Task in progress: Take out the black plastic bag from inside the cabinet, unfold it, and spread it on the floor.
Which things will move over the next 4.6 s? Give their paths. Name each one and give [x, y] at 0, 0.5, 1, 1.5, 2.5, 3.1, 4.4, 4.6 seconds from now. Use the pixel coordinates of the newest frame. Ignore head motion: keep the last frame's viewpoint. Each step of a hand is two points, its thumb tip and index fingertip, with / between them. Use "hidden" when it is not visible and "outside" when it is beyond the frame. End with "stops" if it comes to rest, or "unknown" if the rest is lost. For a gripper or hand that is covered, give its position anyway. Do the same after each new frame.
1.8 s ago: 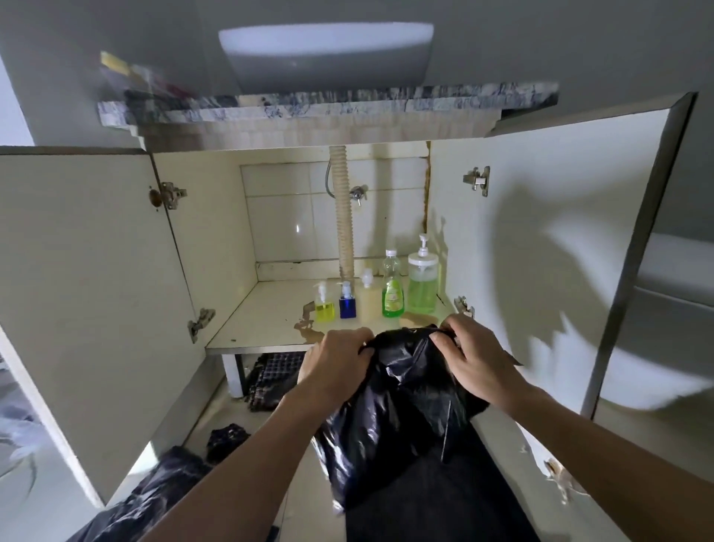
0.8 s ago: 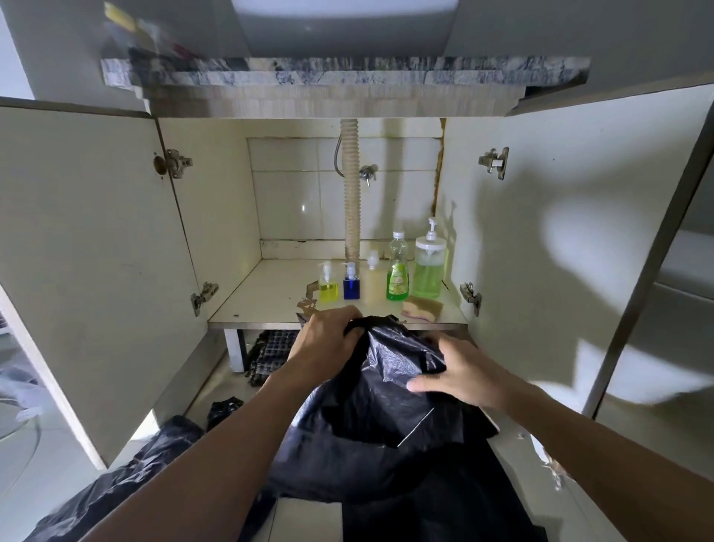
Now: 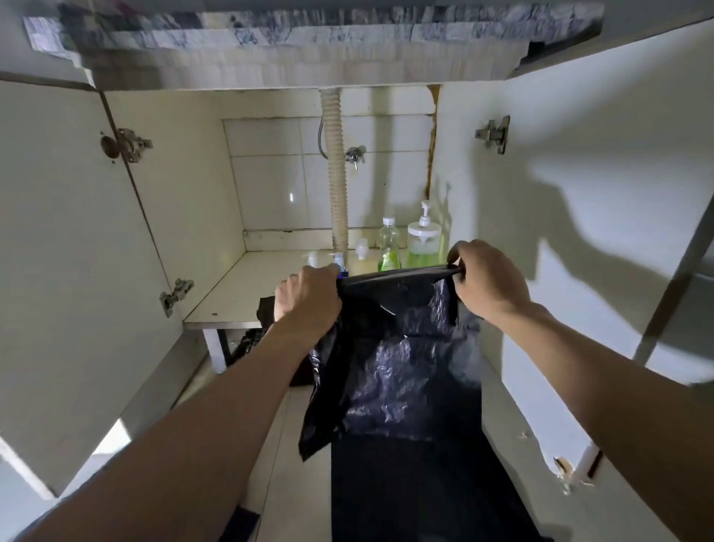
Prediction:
black plastic bag: [396, 358] [413, 467] [413, 495] [387, 476] stops
black plastic bag: [65, 529] [65, 529] [65, 529] [65, 529] outside [100, 461] [392, 436] [410, 424]
left hand: [322, 288]/[333, 281] [340, 472]/[351, 464] outside/[362, 527] [376, 507]/[369, 486] outside [261, 288]/[272, 279] [396, 383]/[353, 291] [375, 389]/[350, 331]
right hand: [461, 269]/[451, 261] [499, 443]/[494, 454] [504, 507]/[489, 510] outside/[456, 501] outside [208, 377]/[211, 369] [467, 295]/[447, 299] [449, 283]/[445, 302]

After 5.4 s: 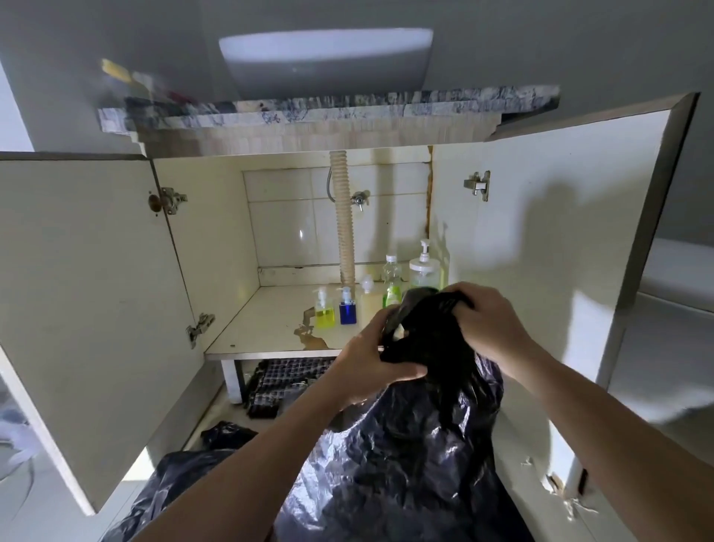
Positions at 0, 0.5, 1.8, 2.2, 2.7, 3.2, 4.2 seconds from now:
black plastic bag: [413, 436] [410, 446] [404, 424] [422, 427] [424, 421] [398, 445] [431, 533]
left hand: [426, 371]/[411, 310] [392, 409]/[383, 401] [356, 359]/[355, 354] [342, 406]/[340, 395] [344, 380]/[319, 402] [321, 357]/[316, 350] outside
right hand: [456, 304]/[433, 300] [479, 328]/[483, 311] [475, 392]/[482, 375] [474, 367]/[482, 360] [453, 362]/[464, 368] [497, 400]/[495, 389] [518, 519]/[510, 522]

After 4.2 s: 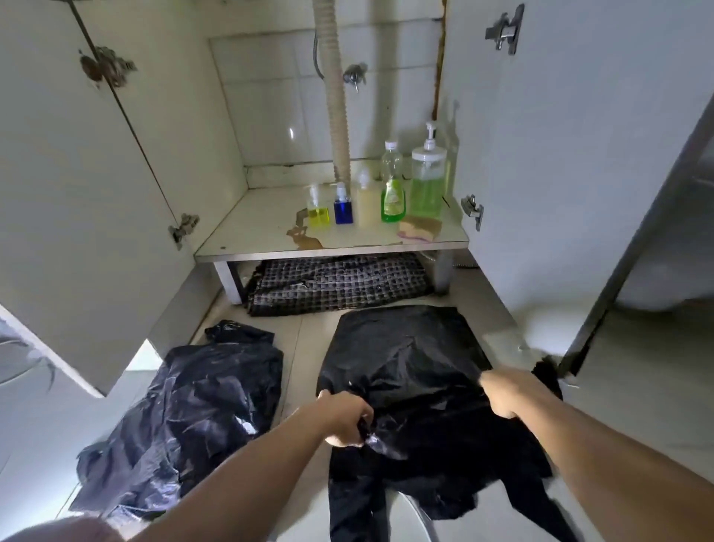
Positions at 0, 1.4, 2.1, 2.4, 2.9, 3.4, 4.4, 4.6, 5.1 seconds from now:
black plastic bag: [424, 408] [389, 370] stops
black plastic bag: [190, 419] [139, 445] [37, 347] [293, 179] [412, 232] [397, 306] [396, 332] [400, 315] [379, 329]
left hand: [364, 439]/[366, 427] [180, 484]/[163, 479] [229, 233]/[232, 178] [324, 241]/[307, 195] [313, 255]/[319, 257] [353, 206]/[369, 194] [364, 295]/[366, 224] [357, 302]/[368, 262] [369, 265]/[374, 264]
right hand: [508, 396]/[500, 398] [232, 515]/[237, 464] [224, 262]/[218, 227] [375, 135]/[374, 123] [471, 153]/[484, 181] [391, 228]/[386, 173] [401, 190]/[406, 192] [404, 168]/[405, 171] [406, 270]/[384, 255]

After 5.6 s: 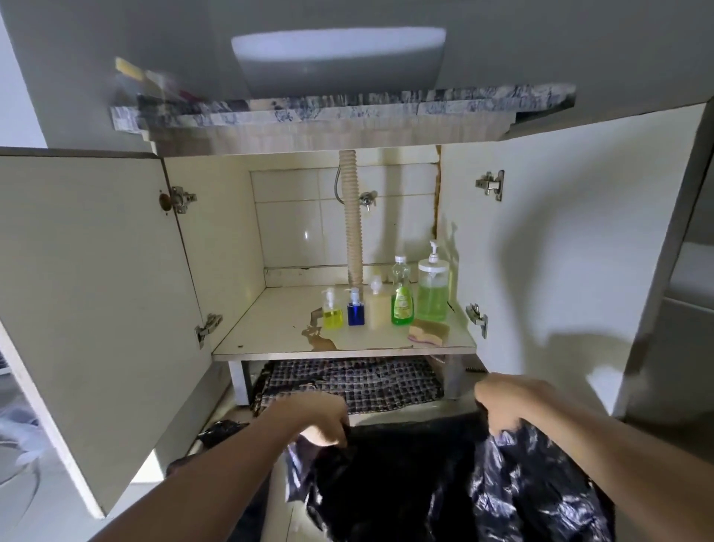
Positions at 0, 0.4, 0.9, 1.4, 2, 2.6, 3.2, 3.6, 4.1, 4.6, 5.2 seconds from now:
black plastic bag: [435, 481] [435, 365] [429, 407] [436, 536] [450, 477] stops
black plastic bag: [212, 453] [212, 453] [212, 453] [212, 453] [212, 453] [167, 539] outside [303, 336] [427, 308] [388, 462] [458, 444]
left hand: [340, 436]/[337, 432] [361, 322]/[359, 302] [353, 466]/[360, 433] outside [324, 469]/[307, 467] outside [191, 442]/[196, 438] [362, 375]/[330, 329] [407, 363]/[409, 355] [413, 386]/[403, 379] [415, 454]/[440, 410]
right hand: [499, 417]/[509, 414] [502, 309]/[503, 304] [513, 411]/[509, 414] outside [413, 516]/[421, 486] outside [211, 504]/[248, 449] [382, 292]/[373, 298] [462, 281]/[481, 301] [426, 347]/[420, 355] [486, 302]/[483, 310]

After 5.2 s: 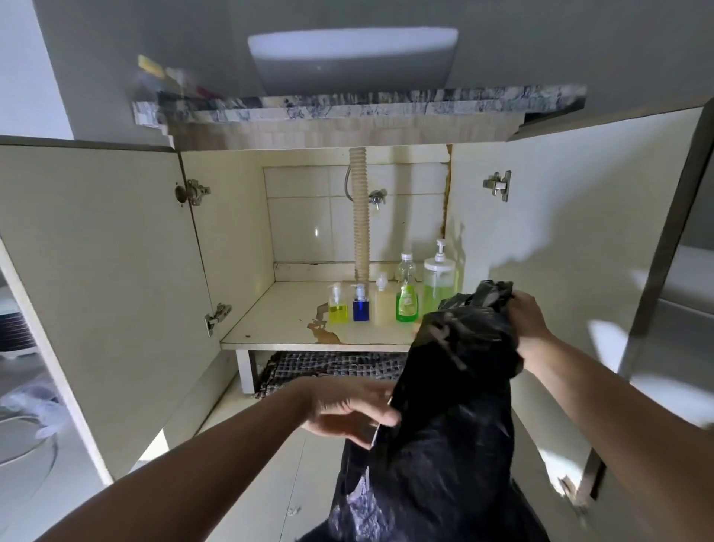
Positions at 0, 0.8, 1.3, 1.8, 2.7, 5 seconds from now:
black plastic bag: [446, 430] [364, 436] [382, 445] [388, 351] [427, 537] hidden
left hand: [405, 438]/[433, 400] [375, 347]/[377, 348] [328, 397]/[327, 386] [347, 332]/[358, 317] outside unknown
right hand: [485, 298]/[481, 307] [385, 346]/[388, 275] [459, 369]/[447, 370] [504, 311]/[478, 296] outside unknown

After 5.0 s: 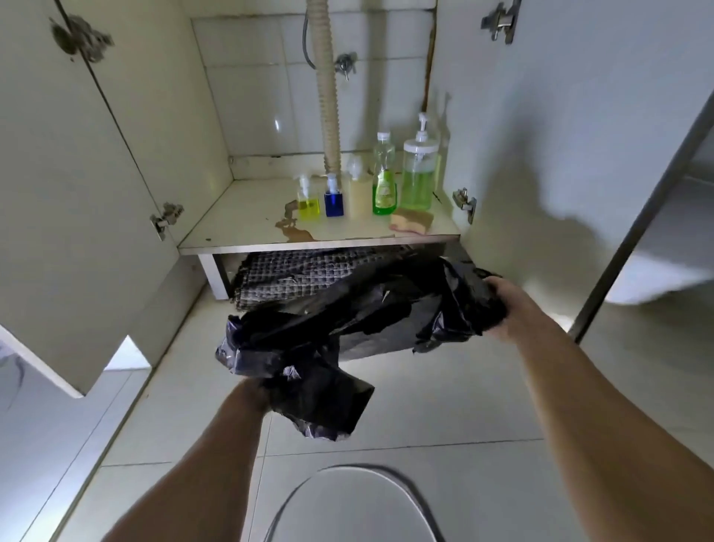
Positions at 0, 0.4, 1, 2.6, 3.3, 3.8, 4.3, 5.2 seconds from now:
stack of black plastic bags: hidden [404, 383] [381, 338] [387, 350] [381, 360] [378, 359] [349, 336] [331, 356]

